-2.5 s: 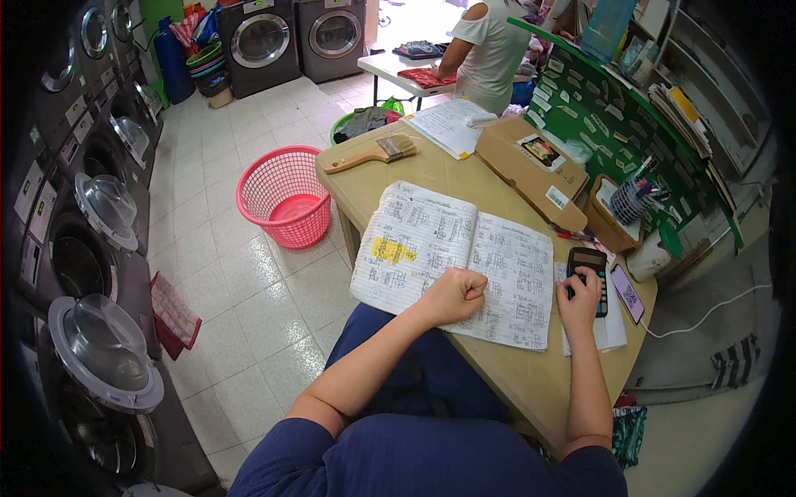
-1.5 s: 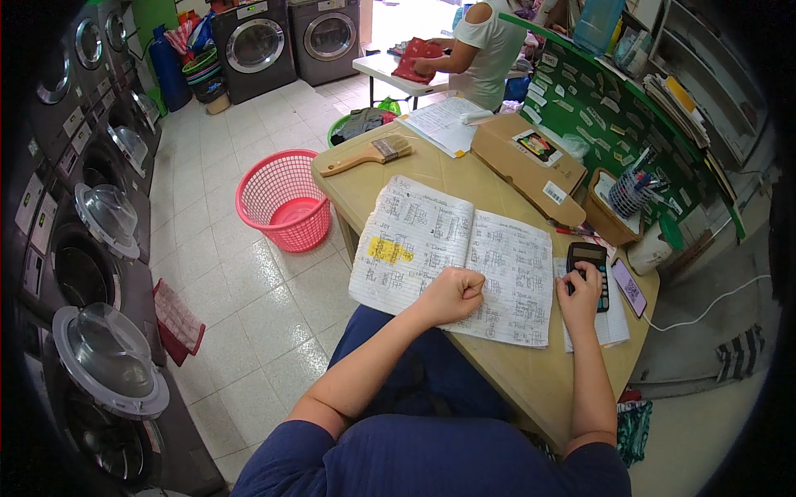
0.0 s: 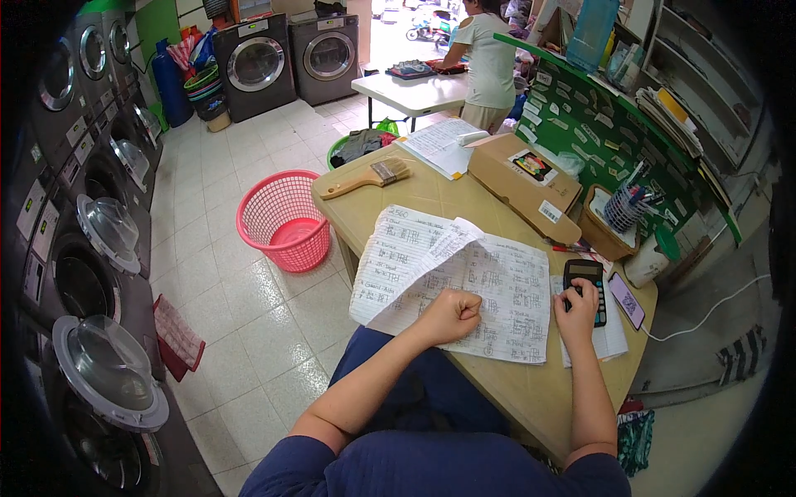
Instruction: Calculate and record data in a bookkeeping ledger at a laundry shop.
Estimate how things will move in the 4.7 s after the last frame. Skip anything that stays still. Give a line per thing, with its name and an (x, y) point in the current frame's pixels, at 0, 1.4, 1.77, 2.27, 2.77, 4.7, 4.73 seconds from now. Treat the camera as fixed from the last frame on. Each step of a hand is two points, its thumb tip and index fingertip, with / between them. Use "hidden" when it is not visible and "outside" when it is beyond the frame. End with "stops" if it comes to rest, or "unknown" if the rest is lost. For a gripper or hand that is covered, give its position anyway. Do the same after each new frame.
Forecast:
left hand: (474, 314)/(458, 313) (502, 245)/(489, 242) (586, 385)/(605, 428) (537, 315)/(553, 269) (520, 320)/(538, 273) (522, 343)/(526, 323) (522, 342)/(526, 323)

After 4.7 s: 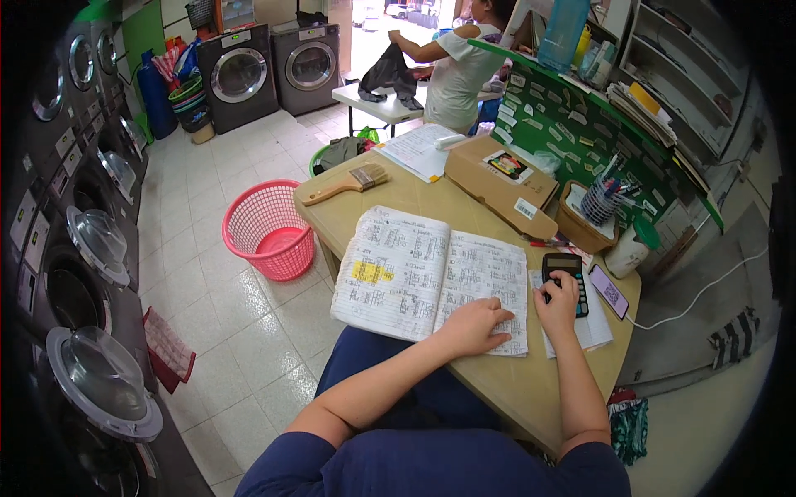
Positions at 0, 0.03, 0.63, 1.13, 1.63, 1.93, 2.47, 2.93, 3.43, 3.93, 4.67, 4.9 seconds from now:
left hand: (506, 333)/(509, 314) (506, 332)/(509, 314) (441, 270)/(432, 238) (442, 272)/(429, 239) (438, 272)/(426, 240) (437, 270)/(426, 239) (442, 272)/(431, 241) stops

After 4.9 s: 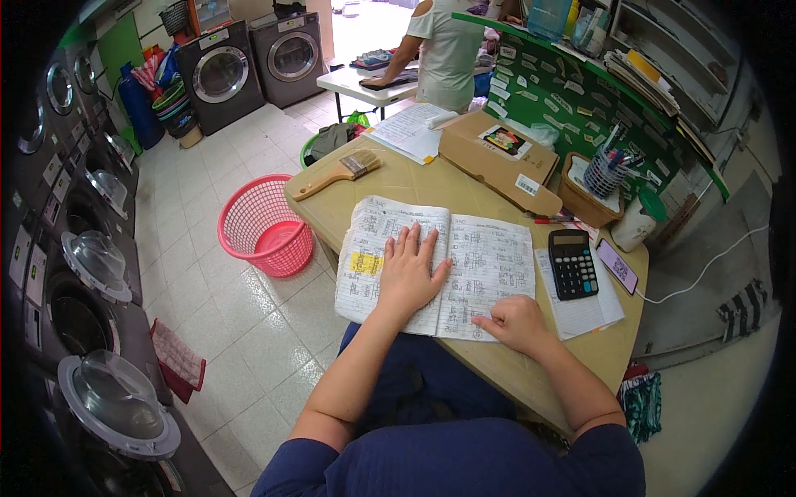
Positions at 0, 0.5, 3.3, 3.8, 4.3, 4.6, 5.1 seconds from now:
right hand: (475, 321)/(502, 326) (476, 320)/(502, 326) (478, 317)/(500, 325) (478, 316)/(497, 320) (473, 263)/(475, 262) (466, 246)/(470, 240) (575, 72)/(562, 77)

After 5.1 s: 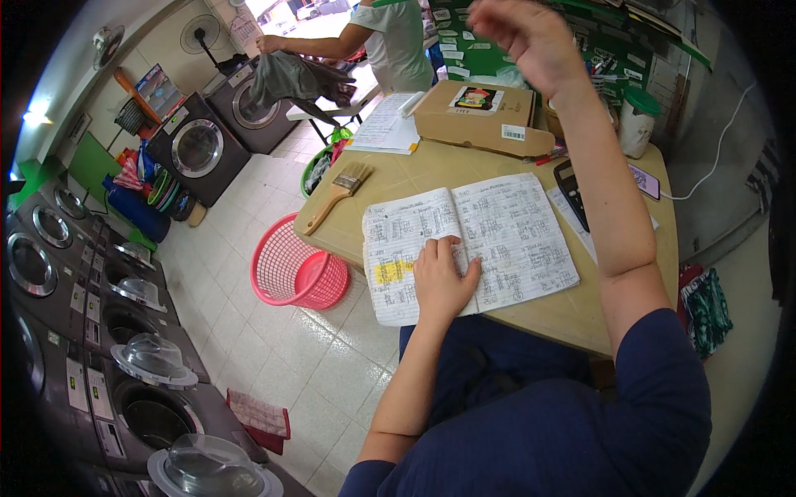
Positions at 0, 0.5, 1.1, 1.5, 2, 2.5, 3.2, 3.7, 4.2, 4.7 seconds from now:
left hand: (475, 259)/(457, 241) (476, 261)/(456, 244) (476, 260)/(457, 243) (475, 260)/(456, 243) (473, 260)/(455, 243) (418, 226)/(376, 189) (334, 304)/(305, 273) (311, 272)/(219, 254) (376, 288)/(328, 248) (398, 356)/(302, 271)
right hand: (497, 7)/(489, 17) (475, 207)/(465, 191) (485, 224)/(464, 205) (478, 214)/(467, 209) (481, 218)/(462, 208) (440, 225)/(408, 183) (506, 217)/(477, 156) (483, 200)/(494, 89) (497, 225)/(476, 193) (512, 184)/(490, 126)

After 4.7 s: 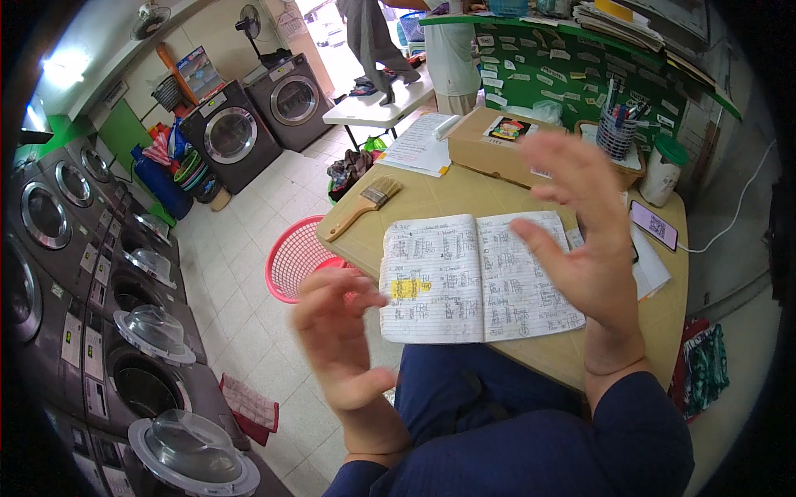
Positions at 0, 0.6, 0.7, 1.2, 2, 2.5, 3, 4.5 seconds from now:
left hand: (400, 371)/(323, 280) (246, 416)/(202, 335) (251, 400)/(212, 326) (246, 349)/(246, 355) (248, 348)/(247, 358) (254, 348)/(253, 356) (253, 341)/(253, 353) (271, 344)/(274, 368)
right hand: (532, 225)/(518, 169) (609, 180)/(671, 137) (611, 179)/(666, 138) (614, 192)/(630, 189) (605, 191)/(616, 187) (617, 187)/(627, 185) (661, 262)/(602, 209) (758, 317)/(622, 431)

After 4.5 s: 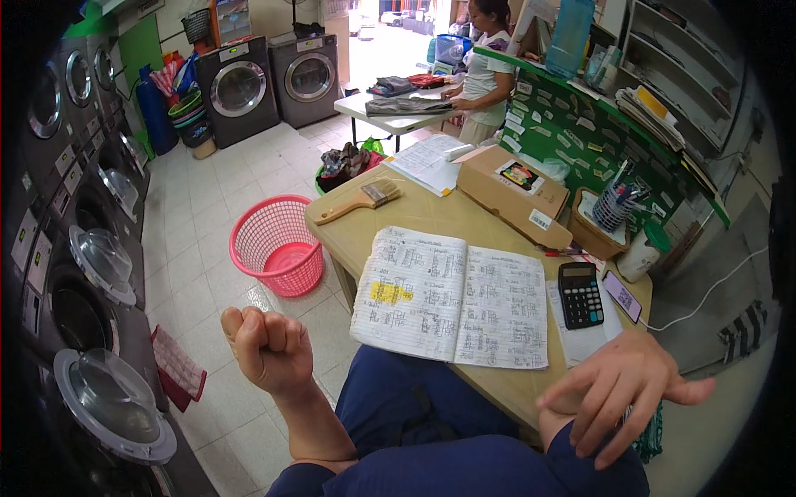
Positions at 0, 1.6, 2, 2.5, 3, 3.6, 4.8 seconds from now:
left hand: (251, 314)/(244, 341) (265, 327)/(244, 344) (272, 317)/(248, 336) (270, 311)/(250, 333) (271, 313)/(250, 335) (175, 344)/(215, 358) (478, 333)/(476, 284)
right hand: (720, 368)/(594, 454) (702, 414)/(653, 456) (741, 348)/(751, 375) (712, 256)/(693, 205) (718, 262)/(717, 259) (733, 302)/(696, 383) (753, 335)/(704, 425)

